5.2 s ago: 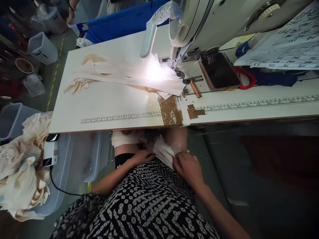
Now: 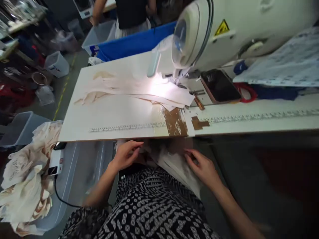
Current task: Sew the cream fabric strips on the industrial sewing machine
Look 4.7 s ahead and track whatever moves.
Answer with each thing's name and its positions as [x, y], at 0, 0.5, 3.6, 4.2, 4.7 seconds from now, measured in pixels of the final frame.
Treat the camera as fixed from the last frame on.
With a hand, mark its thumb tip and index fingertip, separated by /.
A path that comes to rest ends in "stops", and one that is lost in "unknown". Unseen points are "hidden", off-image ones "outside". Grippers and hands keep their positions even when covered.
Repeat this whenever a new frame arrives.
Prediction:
cream fabric strip: hidden [171, 167] [148, 129] [148, 128] [151, 127]
left hand: [135, 149]/[141, 145] [163, 170]/[165, 173] [109, 139]/[107, 131] [110, 139]/[107, 127] [110, 139]/[107, 126]
right hand: [187, 157]/[182, 154] [181, 168]/[181, 171] [203, 136]/[199, 126] [207, 134]/[206, 122] [216, 129]/[214, 120]

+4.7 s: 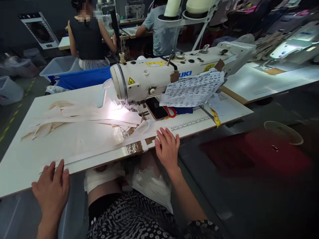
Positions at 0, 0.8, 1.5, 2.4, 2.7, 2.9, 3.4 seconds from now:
cream fabric strip: [111, 147] [114, 155] [92, 121] hidden hidden hidden hidden
cream fabric strip: hidden hidden hidden [138, 180] [136, 190] [131, 194] [108, 134]
left hand: [69, 170]/[65, 156] [56, 172]/[64, 168] [64, 159]/[67, 148] [137, 187]/[139, 193] [143, 187]/[137, 193] [123, 197]/[119, 199] [38, 152]/[46, 147]
right hand: [158, 139]/[156, 132] [156, 146]/[151, 143] [140, 155]/[133, 153] [143, 178]/[143, 178] [138, 180]/[135, 181] [139, 188]/[145, 192] [164, 126]/[162, 122]

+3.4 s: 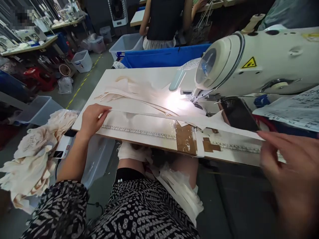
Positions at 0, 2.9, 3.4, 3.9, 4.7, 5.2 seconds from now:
cream fabric strip: [167, 121] [161, 136] [161, 140] [162, 136] [159, 108] [155, 101]
left hand: [108, 113]/[111, 112] [116, 135]/[116, 127] [119, 137]/[119, 126] unknown

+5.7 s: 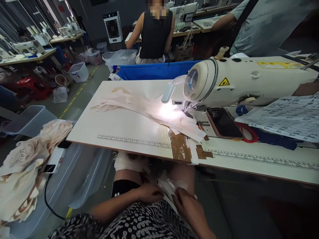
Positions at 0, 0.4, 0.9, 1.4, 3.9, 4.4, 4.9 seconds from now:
cream fabric strip: [168, 192] [174, 194] [171, 198] [175, 139] [148, 144] [150, 145] [155, 148]
left hand: [163, 199]/[167, 201] [170, 189]/[171, 198] [168, 186]/[158, 189] [108, 129]/[109, 128] [116, 150]/[115, 137] [118, 147]/[116, 137] [109, 136]/[111, 135]
right hand: [176, 194]/[178, 199] [179, 191]/[181, 197] [182, 193]/[185, 201] [263, 156]/[254, 149] [211, 169]/[210, 154] [217, 165]/[217, 153] [218, 166]/[211, 157]

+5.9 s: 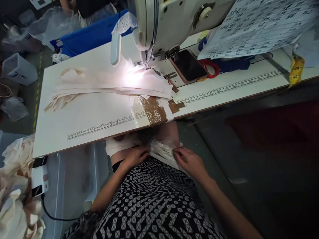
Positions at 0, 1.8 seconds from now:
cream fabric strip: [162, 153] [131, 111]
left hand: [149, 154]/[152, 154] [66, 131]/[74, 122]
right hand: [176, 151]/[174, 152] [197, 99]/[188, 93]

